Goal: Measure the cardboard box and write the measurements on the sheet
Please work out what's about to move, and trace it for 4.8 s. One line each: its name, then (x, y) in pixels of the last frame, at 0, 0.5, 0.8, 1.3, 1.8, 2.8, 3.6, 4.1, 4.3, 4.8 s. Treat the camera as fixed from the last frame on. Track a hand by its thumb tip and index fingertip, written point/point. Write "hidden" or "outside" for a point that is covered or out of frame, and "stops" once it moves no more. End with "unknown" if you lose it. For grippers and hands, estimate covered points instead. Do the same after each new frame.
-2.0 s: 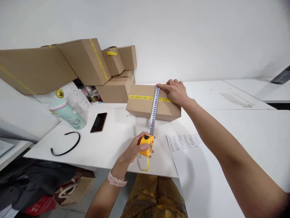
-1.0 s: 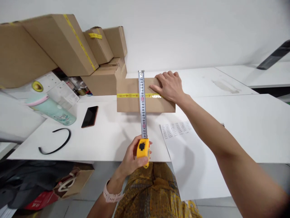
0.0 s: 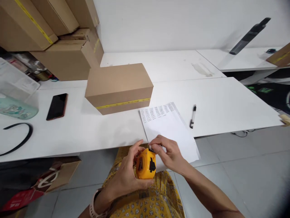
yellow tape measure: (146, 165) (106, 132) (103, 125) (99, 126) stops
black and clear pen: (193, 116) (193, 117) (198, 115) (202, 111) (189, 107) (189, 105) (192, 102) (199, 103) (192, 104) (190, 105)
left hand: (151, 179)/(141, 141) (112, 132)/(104, 121) (108, 124)/(102, 117) (181, 139)/(176, 123) (180, 140)/(174, 122) (179, 139)/(171, 121) (178, 138)/(173, 125) (178, 139)/(173, 125) (178, 138)/(173, 123) (179, 139)/(174, 121)
right hand: (153, 146)/(148, 146) (190, 109)/(195, 109) (200, 109)/(194, 108) (192, 99)/(185, 106) (168, 107)/(173, 108) (170, 109)/(176, 113) (173, 107)/(179, 111) (181, 100)/(186, 104) (172, 107)/(178, 111) (171, 109)/(177, 112)

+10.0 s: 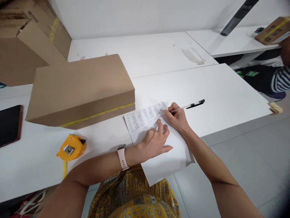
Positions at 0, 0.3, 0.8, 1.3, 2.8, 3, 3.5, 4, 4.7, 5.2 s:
yellow tape measure: (72, 148) (72, 148) (72, 148) (75, 148) outside outside outside outside outside outside
black and clear pen: (184, 108) (184, 107) (193, 118) (156, 170) stops
left hand: (172, 147)/(164, 125) (172, 147)/(165, 126) (169, 147)/(164, 128) (86, 146)/(79, 135) outside outside outside/(4, 88) outside (58, 201)/(97, 156) outside/(99, 166)
right hand: (165, 111)/(170, 114) (165, 112)/(171, 115) (182, 102)/(179, 100) (193, 106)/(190, 95) (125, 44)/(133, 60) (121, 60)/(125, 72) (109, 67)/(116, 79) (114, 64)/(122, 73) (79, 59)/(89, 65) (73, 65)/(87, 65)

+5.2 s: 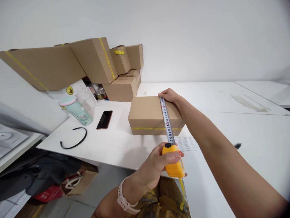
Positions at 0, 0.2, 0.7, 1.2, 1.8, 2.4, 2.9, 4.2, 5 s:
cardboard box with yellow tape: (155, 115) (155, 115) (155, 115) (156, 114) (146, 112) (159, 106) (171, 98) (166, 103) (168, 116)
yellow tape measure: (173, 160) (173, 160) (173, 160) (126, 139) (112, 118) (126, 111) (148, 98) (181, 162) (178, 197)
left hand: (184, 154)/(178, 151) (184, 154)/(178, 152) (185, 154)/(179, 151) (134, 143)/(128, 131) (118, 118)/(116, 111) (129, 110)/(130, 106) (155, 96)/(152, 96) (195, 168)/(182, 155) outside/(185, 184)
right hand: (158, 96)/(165, 97) (158, 96)/(163, 98) (160, 94)/(162, 97) (185, 104)/(179, 104) (163, 112)/(164, 112) (176, 105)/(181, 97) (191, 81)/(187, 86) (180, 86)/(169, 85) (177, 115)/(179, 106)

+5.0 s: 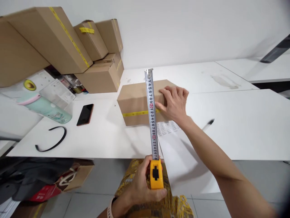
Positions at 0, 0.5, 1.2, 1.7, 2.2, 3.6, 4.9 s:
cardboard box with yellow tape: (147, 103) (150, 97) stops
yellow tape measure: (156, 175) (166, 195) (122, 139) (116, 135) stops
black and clear pen: (208, 125) (208, 125) (208, 125) (218, 122) hidden (206, 133) (207, 111)
white paper sheet with handwritten numbers: (186, 154) (186, 154) (186, 154) (186, 154) (183, 149) (176, 146) (174, 145)
left hand: (167, 196)/(162, 163) outside/(171, 180) (128, 143)/(123, 130) (139, 140)/(139, 133) (179, 164)/(179, 143) (194, 163)/(196, 140) (195, 162)/(192, 140)
right hand: (154, 100)/(158, 92) (237, 106)/(219, 108) (209, 120)/(214, 121) (225, 125)/(220, 121) unknown

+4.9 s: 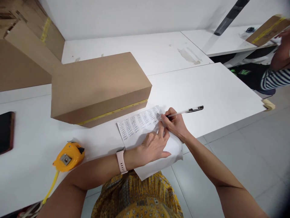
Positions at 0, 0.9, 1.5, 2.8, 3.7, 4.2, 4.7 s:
black and clear pen: (183, 112) (182, 113) (182, 112) (183, 111) (183, 110) (184, 110) (187, 116)
right hand: (161, 115)/(166, 119) (162, 115)/(167, 119) (162, 115)/(167, 119) (163, 115)/(168, 118) (164, 114)/(169, 117) (164, 114)/(169, 117) (187, 108)/(181, 105)

